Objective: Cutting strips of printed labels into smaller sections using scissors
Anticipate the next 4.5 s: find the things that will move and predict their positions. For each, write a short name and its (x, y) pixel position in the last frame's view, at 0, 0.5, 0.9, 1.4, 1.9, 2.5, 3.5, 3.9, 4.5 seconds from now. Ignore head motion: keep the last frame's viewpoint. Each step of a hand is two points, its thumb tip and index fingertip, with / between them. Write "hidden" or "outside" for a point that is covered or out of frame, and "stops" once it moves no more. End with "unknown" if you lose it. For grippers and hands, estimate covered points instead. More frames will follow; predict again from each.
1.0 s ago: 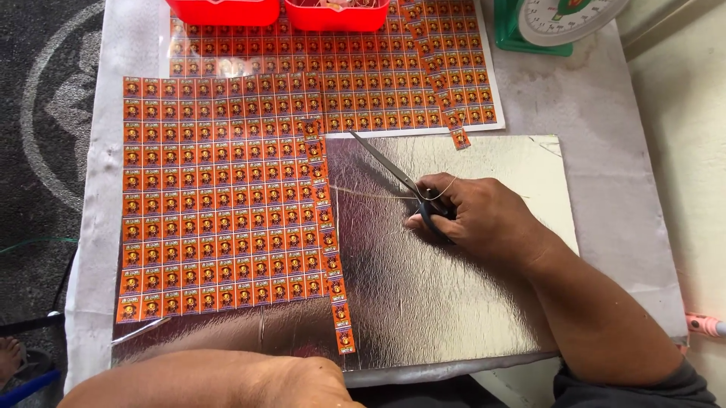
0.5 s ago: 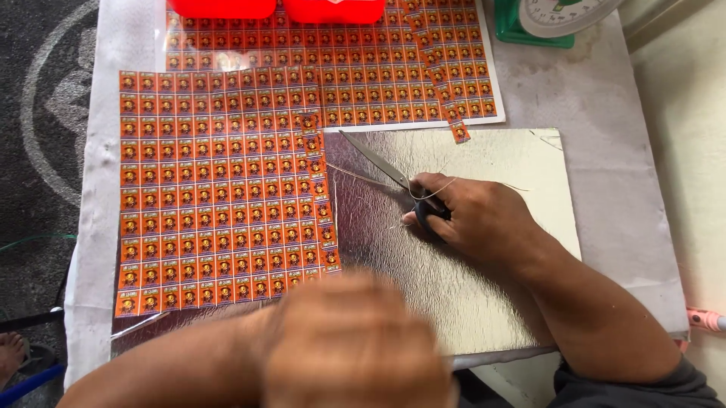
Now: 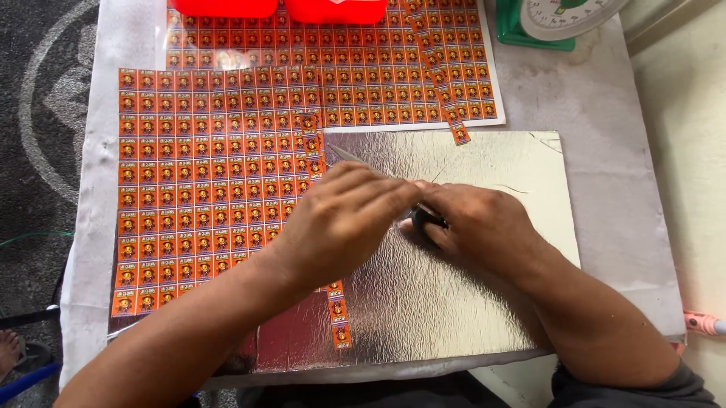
black-handled scissors: (417, 207) (554, 94) (588, 89) (443, 151) (443, 150) (444, 152) (438, 179) (433, 179) (450, 177)
strip of orange labels: (336, 297) (336, 297) (336, 297) (329, 239) (300, 243) (360, 267) (432, 55) (430, 89) (460, 87)
thin paper trimming: (449, 181) (477, 164) (437, 216) stops
left hand: (406, 199)/(420, 190) (393, 203)/(405, 204) (356, 175)/(387, 148) (286, 188)/(336, 152) (314, 289)/(353, 253) (329, 270)/(360, 242) outside (407, 91)/(421, 79) (444, 58)/(470, 26)
right hand: (414, 218)/(412, 184) (509, 108)/(546, 77) (539, 91)/(580, 69) (446, 174)/(443, 143) (451, 173)/(440, 145) (428, 182)/(437, 154) (437, 206)/(442, 183) (434, 207)/(440, 182) (443, 204)/(452, 187)

